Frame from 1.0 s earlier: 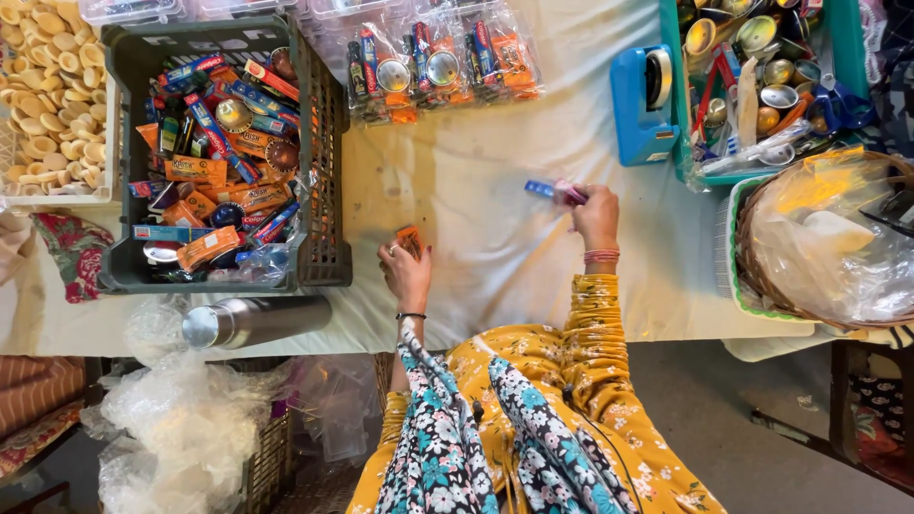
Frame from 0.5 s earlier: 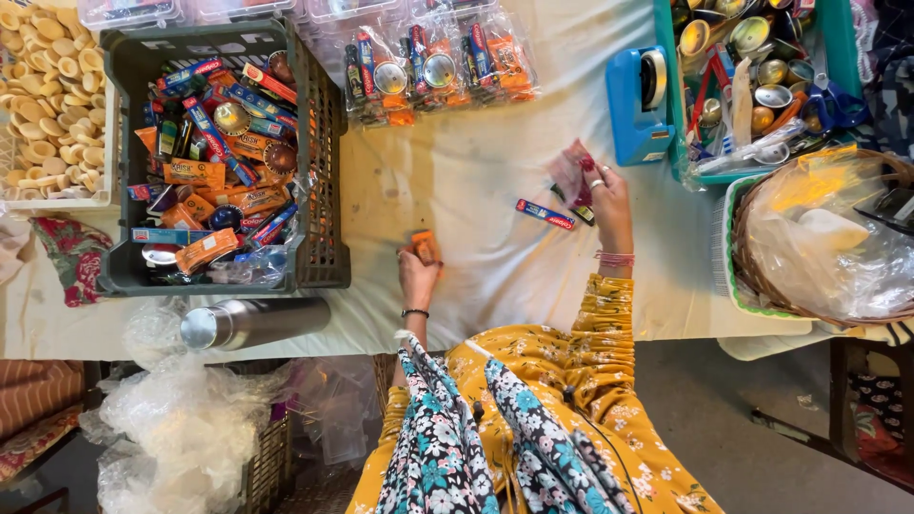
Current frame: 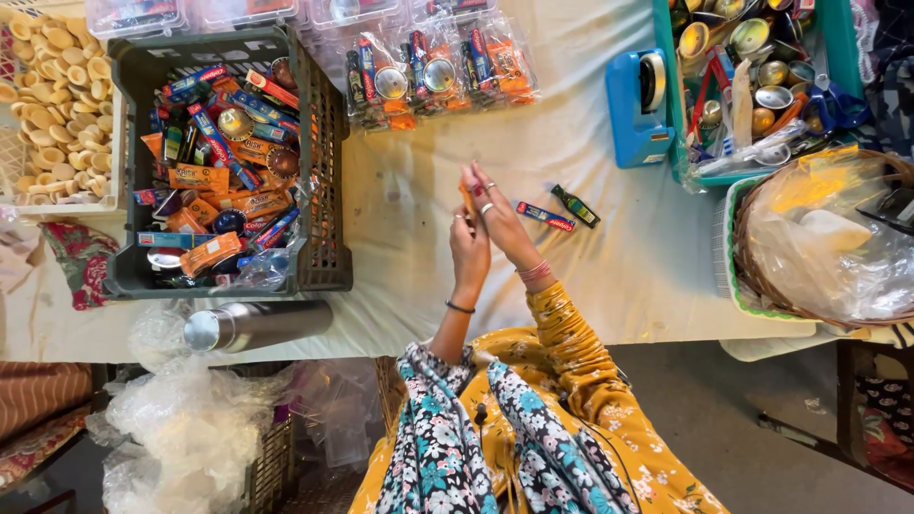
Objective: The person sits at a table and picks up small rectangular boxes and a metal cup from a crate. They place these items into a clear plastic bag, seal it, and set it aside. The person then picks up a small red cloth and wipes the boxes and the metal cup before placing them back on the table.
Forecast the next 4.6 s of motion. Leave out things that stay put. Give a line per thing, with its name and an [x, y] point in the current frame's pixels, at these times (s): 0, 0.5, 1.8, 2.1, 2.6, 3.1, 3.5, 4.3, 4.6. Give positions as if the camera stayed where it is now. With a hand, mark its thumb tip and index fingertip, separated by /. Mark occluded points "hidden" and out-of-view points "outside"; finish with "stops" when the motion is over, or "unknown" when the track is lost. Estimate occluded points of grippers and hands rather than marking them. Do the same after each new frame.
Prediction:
small orange box: [467, 197] [516, 183] [496, 138] [531, 188] [546, 187] [527, 193] [513, 198] [487, 170] [483, 173]
small red cloth: [476, 183] [498, 165] [491, 155] [521, 164] [532, 166] [545, 164] [540, 185] [482, 160] [478, 145]
left hand: [480, 215]/[474, 205] [532, 220]/[497, 177] [506, 175]/[484, 136] [546, 211]/[528, 162] [557, 220]/[538, 176] [572, 241]/[552, 193] [516, 218]/[511, 193] [488, 190]/[466, 161] [501, 188]/[471, 147]
right hand: [477, 189]/[474, 162] [532, 170]/[493, 162] [520, 163]/[496, 133] [551, 158]/[512, 142] [569, 163]/[535, 136] [578, 153]/[541, 144] [554, 170]/[537, 155] [516, 172]/[481, 148] [509, 189]/[489, 140]

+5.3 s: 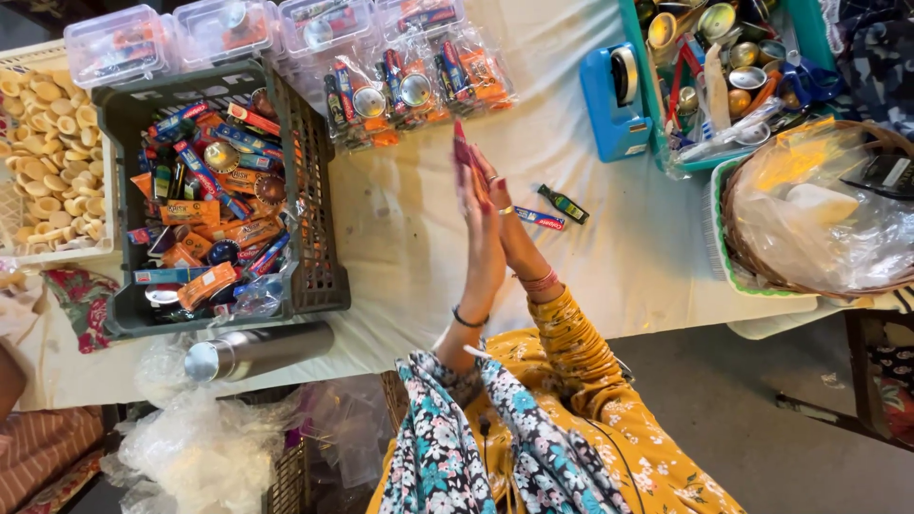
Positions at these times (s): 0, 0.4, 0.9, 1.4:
small orange box: [464, 185] [465, 186] [482, 181] [499, 175]
small red cloth: [463, 154] [458, 161] [442, 170] [469, 176]
left hand: [490, 203]/[467, 166] [478, 198]/[453, 166] [435, 191]/[460, 175] outside/[551, 507]
right hand: [498, 178]/[472, 148] [475, 188]/[467, 179] [456, 202]/[458, 184] [515, 159]/[506, 152]

